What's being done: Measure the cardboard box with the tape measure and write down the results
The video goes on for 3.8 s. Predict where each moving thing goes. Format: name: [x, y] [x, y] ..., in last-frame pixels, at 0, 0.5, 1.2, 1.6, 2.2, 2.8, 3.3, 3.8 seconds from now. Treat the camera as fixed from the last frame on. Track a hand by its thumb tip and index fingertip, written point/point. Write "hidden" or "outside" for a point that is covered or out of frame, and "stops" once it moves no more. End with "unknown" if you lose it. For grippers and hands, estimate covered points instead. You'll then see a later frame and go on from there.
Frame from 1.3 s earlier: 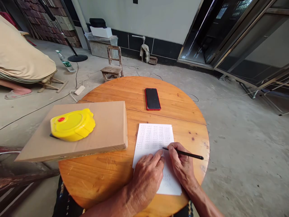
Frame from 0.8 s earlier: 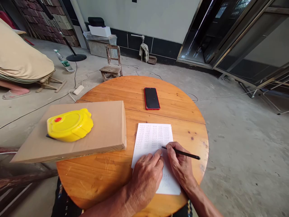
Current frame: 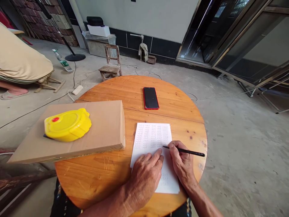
black pen: [184, 151] [181, 150] [181, 150] [187, 152] [152, 153] stops
cardboard box: [75, 131] [75, 131] [75, 131] [75, 131] [75, 131] [75, 131] [75, 131] [68, 140]
left hand: [156, 165]/[164, 157] [156, 164]/[164, 157] [157, 164]/[164, 157] [156, 164]/[164, 159] [136, 188]/[144, 174] [136, 174]/[143, 166] [50, 209]/[38, 196] [24, 141]/[46, 126]
right hand: [171, 144]/[169, 150] [169, 144]/[167, 150] [169, 145]/[167, 151] [173, 142]/[170, 145] [173, 155]/[159, 145] [172, 165]/[169, 156] [163, 158]/[161, 146] [50, 150]/[63, 112]

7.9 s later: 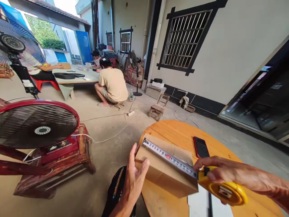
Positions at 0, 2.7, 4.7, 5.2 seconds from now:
yellow tape measure: [223, 187] [228, 216] hidden hidden
cardboard box: [166, 167] [166, 163] [163, 150] [163, 150]
left hand: [144, 158]/[135, 144] [151, 174]/[141, 155] [157, 170]/[149, 159] unknown
right hand: [209, 178]/[197, 173] [242, 208]/[224, 194] unknown

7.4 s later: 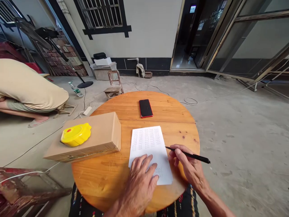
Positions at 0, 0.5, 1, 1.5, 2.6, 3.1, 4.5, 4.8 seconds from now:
black pen: [188, 155] [159, 136] [152, 137] [152, 137] [152, 137] stops
left hand: [153, 173]/[158, 166] [154, 159]/[158, 157] [155, 157]/[158, 156] [155, 156]/[158, 154] [155, 156]/[158, 153] stops
right hand: [175, 149]/[171, 150] [162, 142]/[161, 146] stops

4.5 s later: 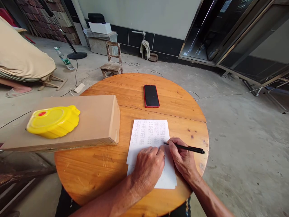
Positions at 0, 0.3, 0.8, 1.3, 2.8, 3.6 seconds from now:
black pen: [184, 148] [184, 147] [184, 148] [185, 148] [186, 147] [194, 151]
right hand: [171, 142]/[168, 145] [170, 142]/[167, 145] [171, 143]/[168, 147] [172, 142]/[169, 146] [173, 141]/[170, 145] [178, 140]/[174, 140]

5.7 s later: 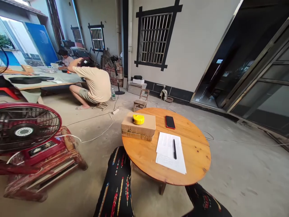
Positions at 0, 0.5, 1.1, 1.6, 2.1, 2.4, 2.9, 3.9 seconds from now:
black pen: [175, 149] [175, 149] [175, 149] [177, 146] [176, 142] [176, 140] [176, 144] [176, 144]

